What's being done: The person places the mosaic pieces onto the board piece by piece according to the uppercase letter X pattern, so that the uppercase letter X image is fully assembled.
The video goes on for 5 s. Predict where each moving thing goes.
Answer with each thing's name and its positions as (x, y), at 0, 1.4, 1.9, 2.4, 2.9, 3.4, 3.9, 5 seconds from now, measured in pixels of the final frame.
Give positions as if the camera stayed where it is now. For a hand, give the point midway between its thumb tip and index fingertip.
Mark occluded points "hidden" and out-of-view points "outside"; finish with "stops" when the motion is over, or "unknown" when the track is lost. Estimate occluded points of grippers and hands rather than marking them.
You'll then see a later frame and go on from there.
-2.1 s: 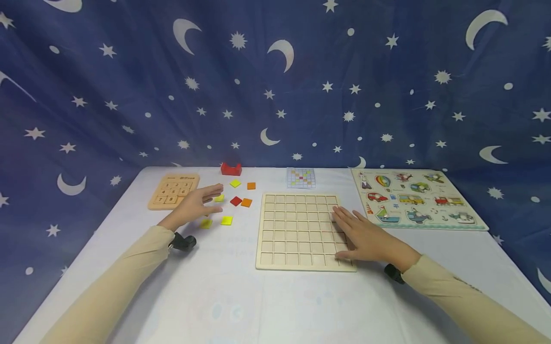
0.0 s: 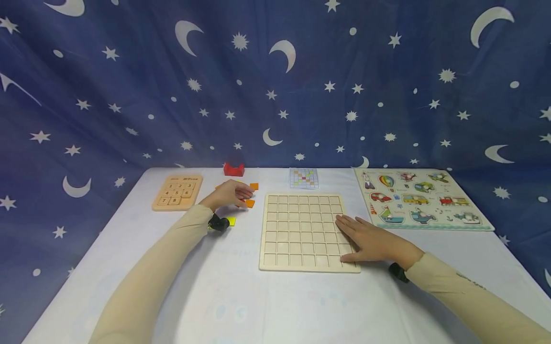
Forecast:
orange square mosaic tile: (250, 204) (249, 203) (249, 203) (249, 204) (250, 204) (253, 200) (269, 199) (282, 207)
left hand: (250, 200) (250, 204) (247, 205) (247, 206) (247, 205) (251, 202) (266, 201) (281, 209)

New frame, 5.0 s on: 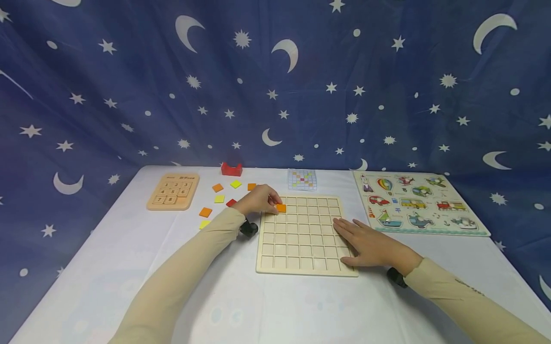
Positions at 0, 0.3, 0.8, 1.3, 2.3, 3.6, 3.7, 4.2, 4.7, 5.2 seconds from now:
orange square mosaic tile: (206, 212) (206, 212) (206, 212) (206, 212) (206, 212) (216, 214) stops
left hand: (279, 210) (279, 209) (279, 210) (272, 205) (205, 205) (213, 215) stops

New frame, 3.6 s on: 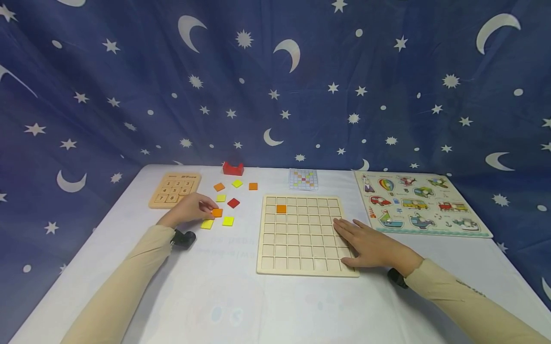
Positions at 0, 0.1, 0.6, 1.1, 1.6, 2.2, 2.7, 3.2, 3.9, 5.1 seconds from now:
orange square mosaic tile: (217, 213) (218, 213) (218, 212) (220, 213) (221, 212) (224, 208) (246, 204) (268, 204) (289, 212) (292, 219)
left hand: (215, 214) (216, 214) (216, 214) (218, 214) (219, 214) (222, 210) (245, 206) (267, 206) (288, 213) (290, 221)

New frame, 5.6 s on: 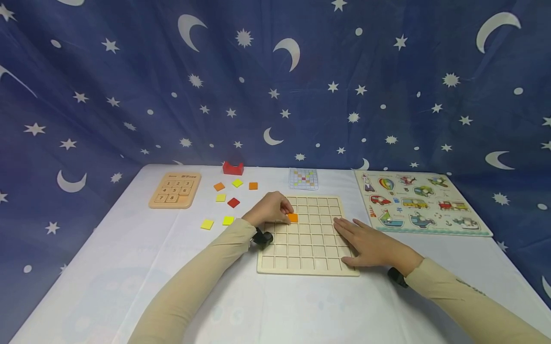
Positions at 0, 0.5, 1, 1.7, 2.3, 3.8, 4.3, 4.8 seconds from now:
red square mosaic tile: (233, 203) (233, 203) (233, 203) (233, 202) (238, 201) (244, 199) (243, 200) (244, 194)
left hand: (290, 219) (271, 210) (234, 200) (232, 201) (236, 200) (241, 201) (241, 202) (243, 197)

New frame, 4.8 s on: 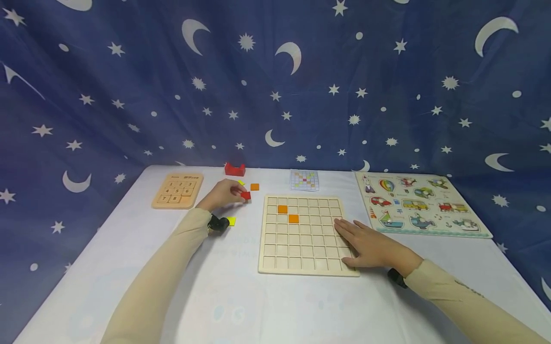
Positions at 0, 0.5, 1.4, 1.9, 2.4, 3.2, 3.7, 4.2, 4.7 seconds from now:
red square mosaic tile: (245, 195) (256, 196) (294, 219) (302, 227) stops
left hand: (245, 198) (255, 198) (293, 221) (300, 229) (303, 230) (302, 230) (299, 225) (265, 209) (229, 211)

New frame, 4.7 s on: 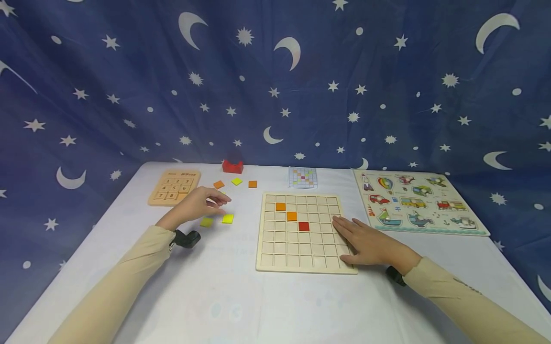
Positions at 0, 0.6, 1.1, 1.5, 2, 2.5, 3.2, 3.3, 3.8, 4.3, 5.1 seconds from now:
yellow square mosaic tile: (207, 222) (207, 222) (208, 220) (211, 217) (211, 218) (211, 218) (211, 217) (211, 217) (212, 217) (211, 215) (232, 201)
left hand: (226, 208) (209, 223) (208, 220) (211, 219) (210, 218) (209, 218) (209, 218) (209, 218) (209, 218) (209, 217) (229, 203)

